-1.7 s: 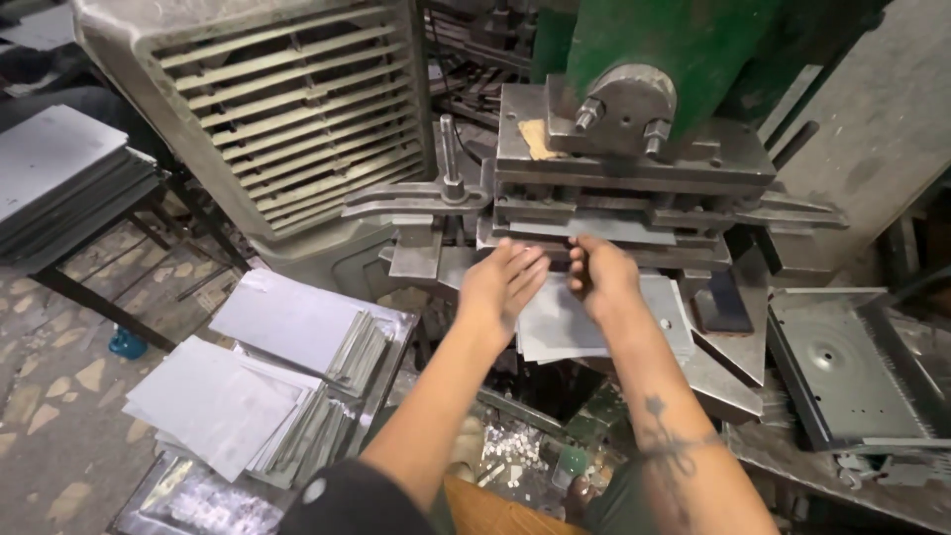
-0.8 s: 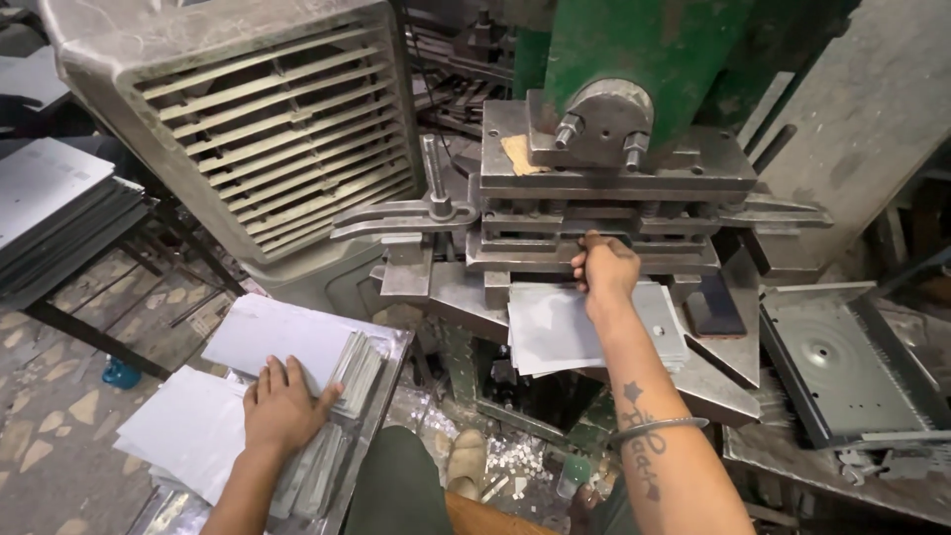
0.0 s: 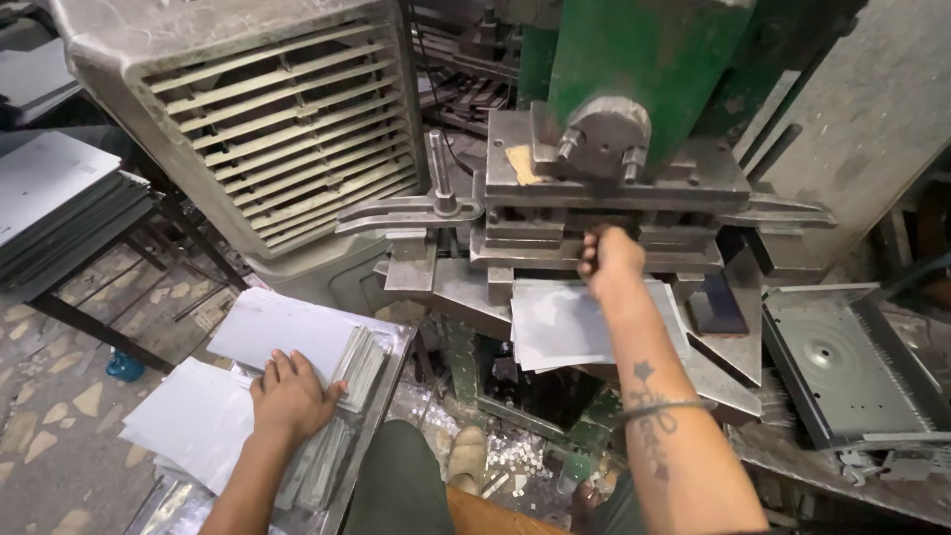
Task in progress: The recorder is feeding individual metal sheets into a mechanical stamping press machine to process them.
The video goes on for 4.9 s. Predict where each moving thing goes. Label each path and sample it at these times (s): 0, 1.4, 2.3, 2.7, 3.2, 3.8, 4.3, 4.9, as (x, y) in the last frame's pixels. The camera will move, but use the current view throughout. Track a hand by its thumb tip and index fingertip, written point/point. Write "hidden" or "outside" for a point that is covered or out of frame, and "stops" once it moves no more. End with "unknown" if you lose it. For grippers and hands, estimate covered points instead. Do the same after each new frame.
grey metal sheet: (282, 331) (587, 266) (585, 229) (584, 229) (588, 262) (596, 323) stops
grey metal sheet: hidden (281, 329) (281, 329) (281, 329) (280, 331) (243, 275) (271, 326) (347, 268)
left hand: (339, 381)/(291, 353) (500, 269)/(508, 270) (341, 358)/(296, 344) (349, 370)/(300, 344) (335, 365)/(309, 339) (232, 289)/(217, 300) (317, 363)/(300, 340) (336, 308)/(328, 279)
right hand: (599, 232)/(594, 229) (590, 297)/(576, 308) (605, 226)/(594, 231) (607, 226)/(594, 233) (600, 225)/(593, 227) (613, 347)/(600, 362) (606, 358)/(593, 380) (564, 366)/(546, 371)

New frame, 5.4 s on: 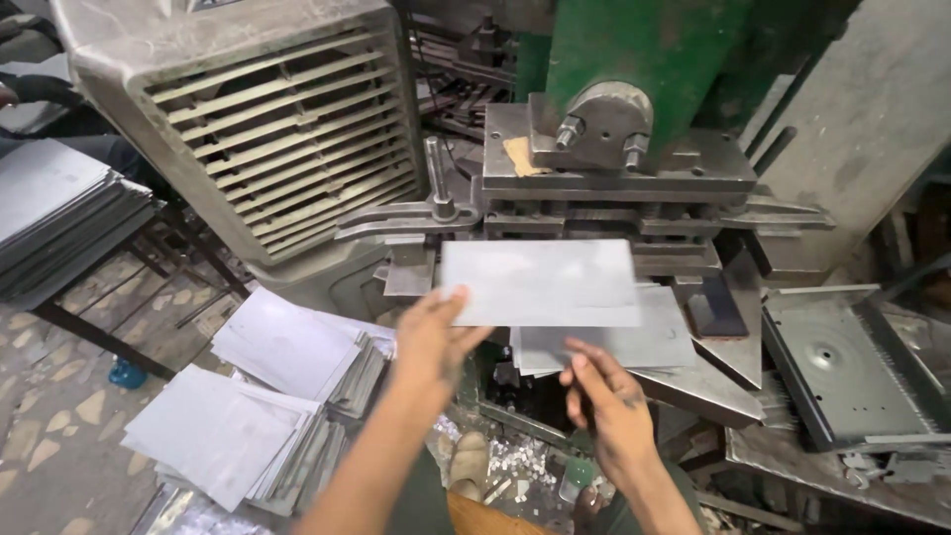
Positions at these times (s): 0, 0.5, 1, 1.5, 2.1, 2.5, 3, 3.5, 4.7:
grey metal sheet: (539, 282) (586, 238) (579, 238) (578, 238) (585, 233) (599, 324) (606, 327) stops
grey metal sheet: (285, 343) (285, 343) (285, 343) (285, 343) (285, 343) (288, 311) (556, 297) (590, 243) (589, 231)
left hand: (455, 290)/(445, 280) (496, 266)/(514, 275) (317, 331)/(301, 329) (340, 402)/(306, 369) (342, 397)/(308, 369) (287, 342)/(280, 333) (468, 308)/(475, 300) (482, 296)/(494, 296) (297, 396)/(272, 388)
right hand: (578, 360)/(567, 341) (576, 245)/(570, 249) (597, 235)/(593, 237) (601, 231)/(588, 238) (600, 241)/(591, 240) (604, 356)/(592, 363) (571, 342)/(561, 336) (577, 240)/(577, 242) (603, 241)/(592, 243)

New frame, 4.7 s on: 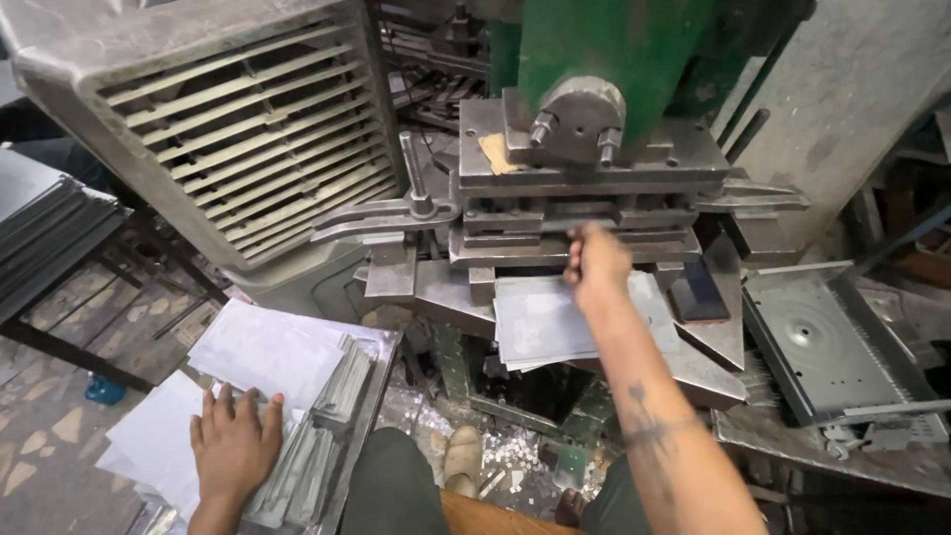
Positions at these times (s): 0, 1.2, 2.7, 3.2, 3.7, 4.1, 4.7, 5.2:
stack of punched metal sheets: (582, 322) (634, 306) (718, 381) (715, 383) (727, 354) (772, 225) (835, 182) (816, 194)
left hand: (280, 403)/(254, 396) (604, 293)/(568, 295) (614, 388)/(577, 363) (629, 377)/(560, 394) (608, 368)/(584, 358) (670, 301)/(603, 241) (706, 287)/(648, 196) (702, 291)/(635, 197)
right hand: (586, 234)/(575, 236) (609, 338)/(575, 335) (648, 400)/(637, 399) (657, 424)/(648, 437) (660, 432)/(652, 407) (670, 317)/(672, 285) (733, 285)/(756, 209) (753, 283)/(753, 213)

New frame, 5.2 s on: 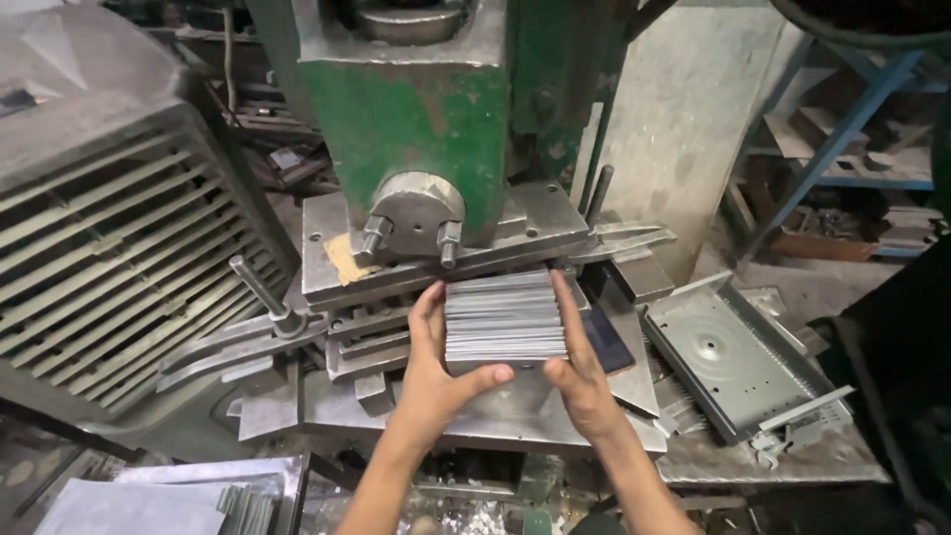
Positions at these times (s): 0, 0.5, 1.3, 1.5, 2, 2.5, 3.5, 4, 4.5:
stack of punched metal sheets: (504, 325) (502, 328) (506, 321) (502, 321) (508, 313) (509, 318) (517, 334) (511, 332) (517, 347)
left hand: (508, 381)/(441, 285) (533, 362)/(476, 313) (544, 352)/(480, 278) (533, 362)/(469, 281) (522, 344)/(477, 306) (532, 353)/(465, 287) (548, 358)/(475, 339) (522, 371)/(463, 344) (520, 400)/(476, 356)
right hand: (546, 368)/(551, 280) (506, 341)/(531, 304) (530, 351)/(552, 257) (527, 352)/(552, 254) (510, 352)/(529, 303) (536, 349)/(539, 290) (512, 355)/(529, 316) (512, 367)/(515, 360) (521, 393)/(516, 353)

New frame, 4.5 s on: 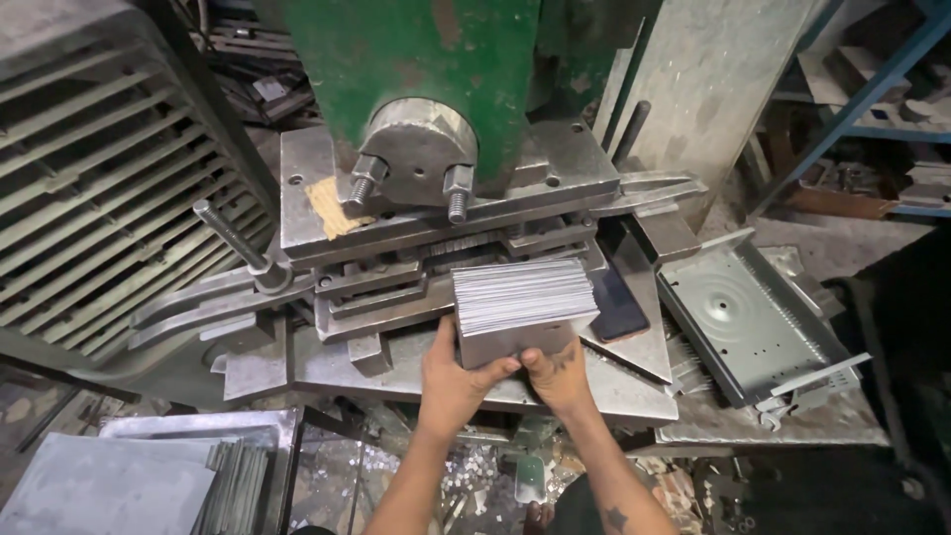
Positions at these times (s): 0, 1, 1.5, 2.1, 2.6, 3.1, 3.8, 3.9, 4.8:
stack of punched metal sheets: (522, 311) (524, 315) (519, 303) (518, 323) (506, 433) (508, 389) (529, 387) (527, 388) (542, 392)
left hand: (523, 369)/(476, 319) (513, 379)/(482, 334) (512, 373)/(481, 320) (526, 374)/(474, 349) (502, 440)/(480, 487) (496, 384)/(481, 430) (517, 399)/(522, 436) (516, 398)/(523, 435) (481, 352)/(451, 323)
right hand: (525, 362)/(519, 316) (516, 367)/(521, 335) (514, 360)/(520, 319) (508, 361)/(516, 359) (515, 434)/(544, 467) (611, 424)/(544, 427) (590, 405)/(569, 425) (592, 403)/(562, 412) (584, 417)/(570, 427)

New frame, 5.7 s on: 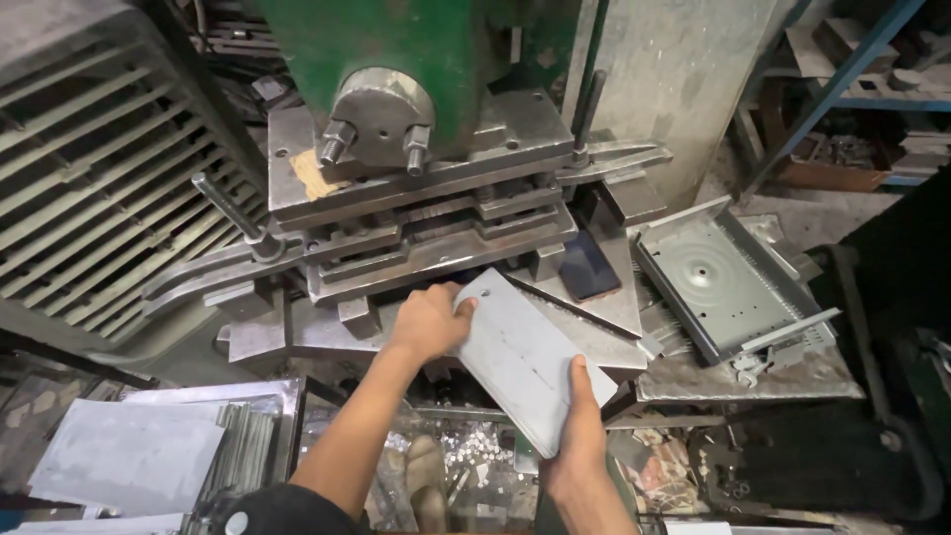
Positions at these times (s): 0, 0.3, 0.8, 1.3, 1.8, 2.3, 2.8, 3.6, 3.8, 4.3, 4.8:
stack of punched metal sheets: (528, 358) (524, 356) (514, 359) (516, 422) outside outside outside outside outside outside outside
left hand: (466, 306)/(454, 294) (461, 303)/(454, 298) (485, 293)/(464, 313) (501, 353)/(450, 368) (727, 499)/(678, 479) outside/(636, 482) outside/(650, 504) (663, 531)/outside outside outside outside
right hand: (582, 363)/(552, 369) (582, 361)/(557, 383) (568, 384)/(546, 408) (587, 436)/(560, 454) outside outside outside outside outside outside outside

